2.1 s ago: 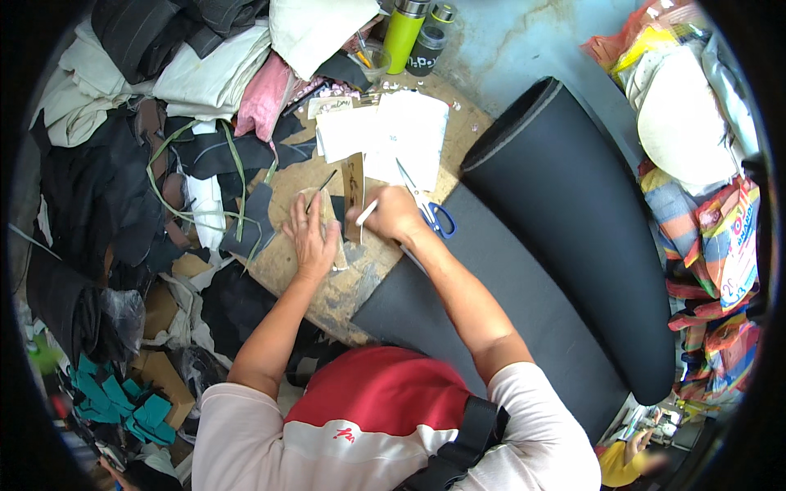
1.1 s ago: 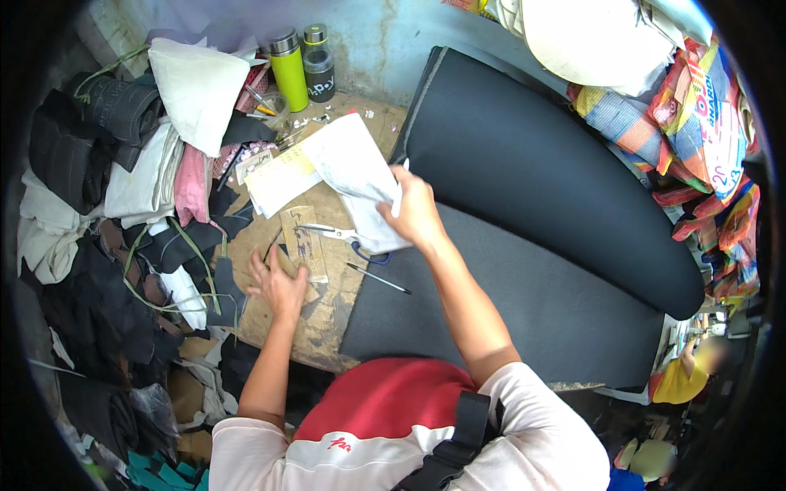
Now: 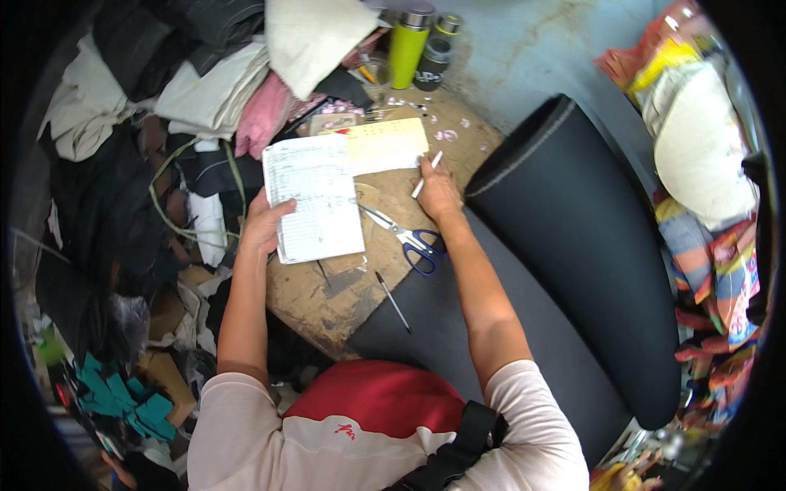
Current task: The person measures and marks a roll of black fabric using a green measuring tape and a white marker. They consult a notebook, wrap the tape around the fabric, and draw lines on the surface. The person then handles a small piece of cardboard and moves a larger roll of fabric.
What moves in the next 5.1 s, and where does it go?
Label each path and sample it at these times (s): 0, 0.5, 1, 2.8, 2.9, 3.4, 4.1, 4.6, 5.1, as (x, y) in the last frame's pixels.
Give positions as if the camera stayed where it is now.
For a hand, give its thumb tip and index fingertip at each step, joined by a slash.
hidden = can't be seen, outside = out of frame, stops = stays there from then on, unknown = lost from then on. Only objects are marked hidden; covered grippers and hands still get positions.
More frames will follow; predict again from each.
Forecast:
white handwritten notebook: (313, 199) (210, 76) (234, 80) (219, 191) stops
white marker: (427, 174) (419, 190) (442, 211) (422, 241) (423, 229) (449, 232) (461, 322) (441, 330) (475, 335)
long cardboard template marked 9-10: (356, 221) (356, 221) (389, 216) (374, 185) (374, 185) (361, 177) (435, 324) (406, 328) (429, 355)
blue-handled scissors: (403, 236) (403, 236) (403, 236) (404, 236) (403, 227) (397, 204) stops
ballpoint pen: (393, 302) (393, 302) (393, 302) (393, 302) (393, 302) (393, 302) (364, 249) (322, 157) hidden
brown cardboard piece with dark writing: (324, 244) (324, 244) (324, 244) (293, 209) (303, 207) (307, 169) (327, 197) stops
left hand: (295, 203)/(289, 181) (195, 92)/(181, 78) (218, 93)/(205, 78) (311, 228)/(306, 221) (339, 221)/(330, 212) (358, 174)/(352, 160) (358, 257)/(348, 247) (379, 282)/(379, 275) (391, 324)/(397, 323)
right hand: (415, 178)/(423, 159) (410, 193)/(419, 184) (426, 207)/(424, 210) (401, 253)/(419, 233) (396, 234)/(419, 219) (454, 215)/(429, 219) (443, 321)/(463, 303) (419, 330)/(438, 312) (448, 329)/(470, 312)

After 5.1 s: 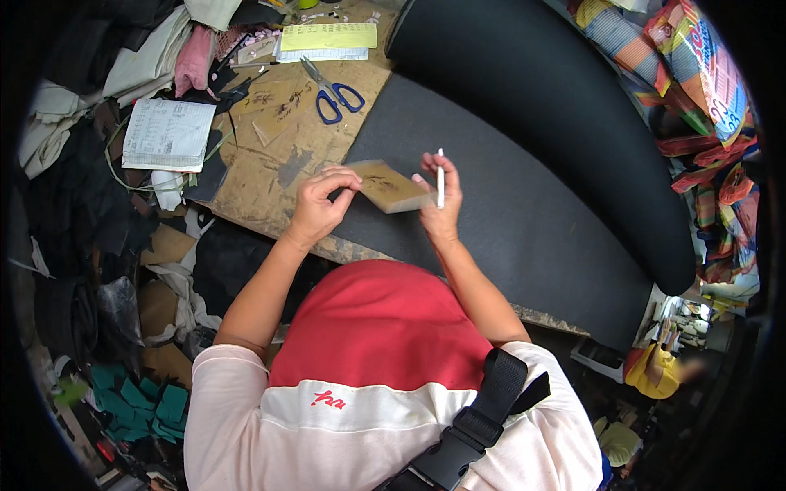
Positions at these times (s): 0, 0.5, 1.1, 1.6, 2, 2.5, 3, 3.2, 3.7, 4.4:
white marker: (441, 179) (423, 197) (416, 196) (400, 189) (390, 188) (387, 186) (366, 187) (339, 205) (376, 135) (360, 239)
long cardboard template marked 9-10: (387, 185) (377, 192) (377, 193) (359, 194) (361, 194) (365, 193) (358, 189) stops
left hand: (349, 187)/(353, 182) (351, 178)/(343, 186) (348, 171)/(342, 180) (338, 200)/(345, 172) (340, 201)/(345, 174) (344, 196)/(352, 181) (369, 235)/(369, 212) (375, 228)/(378, 213) (354, 212)/(365, 189) (352, 211)/(365, 184)
right hand: (410, 179)/(427, 158) (411, 189)/(410, 177) (407, 188)/(400, 178) (385, 201)/(396, 171) (371, 211)/(385, 172) (371, 205)/(383, 171) (349, 196)/(347, 193) (333, 216)/(330, 210) (365, 142)/(365, 141) (346, 247)/(345, 240)

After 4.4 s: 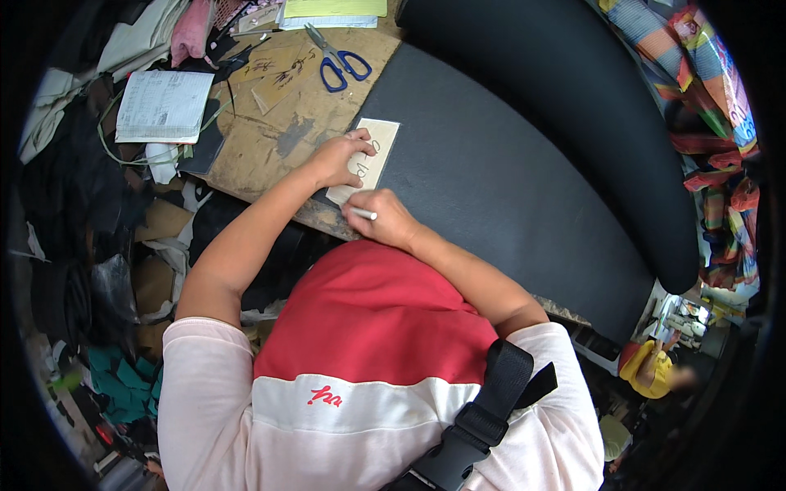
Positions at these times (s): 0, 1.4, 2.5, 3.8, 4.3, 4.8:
white marker: (362, 214) (414, 146) (414, 115) (408, 107) (455, 159) (455, 159)
long cardboard template marked 9-10: (365, 162) (379, 144) (409, 89) stops
small tan cardboard piece: hidden hidden hidden outside (418, 169) (491, 221)
stack of yellow and white papers: (333, 11) (333, 11) (340, 24) (349, 8) stops
left hand: (355, 184)/(370, 156) (385, 128)/(381, 114) (349, 46)/(328, 45) outside (408, 167)/(404, 143) (491, 201)/(484, 194)
right hand: (347, 221)/(346, 214) (391, 163)/(407, 132) (394, 123)/(412, 100) (386, 120)/(403, 97) (483, 172)/(489, 151) (724, 220)/(706, 186)

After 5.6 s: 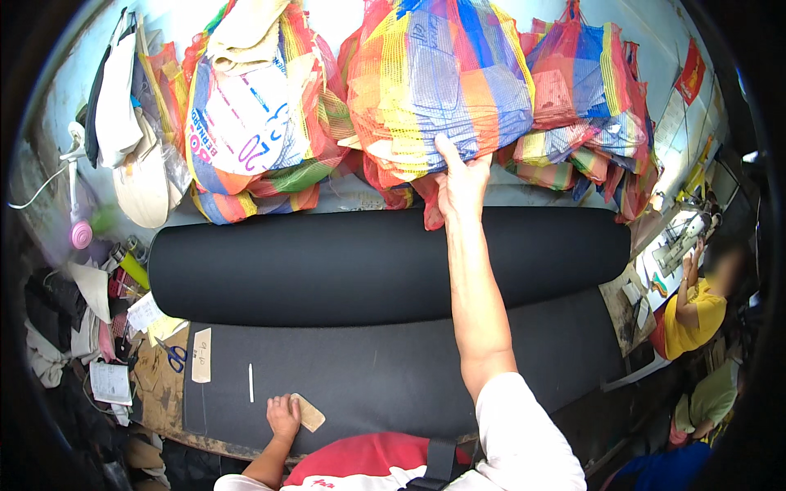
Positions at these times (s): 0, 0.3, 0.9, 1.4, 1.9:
right hand: (438, 139)/(476, 119) (429, 143)/(471, 120) (434, 146)/(471, 122) (435, 150)/(467, 133) (566, 105)/(573, 116)

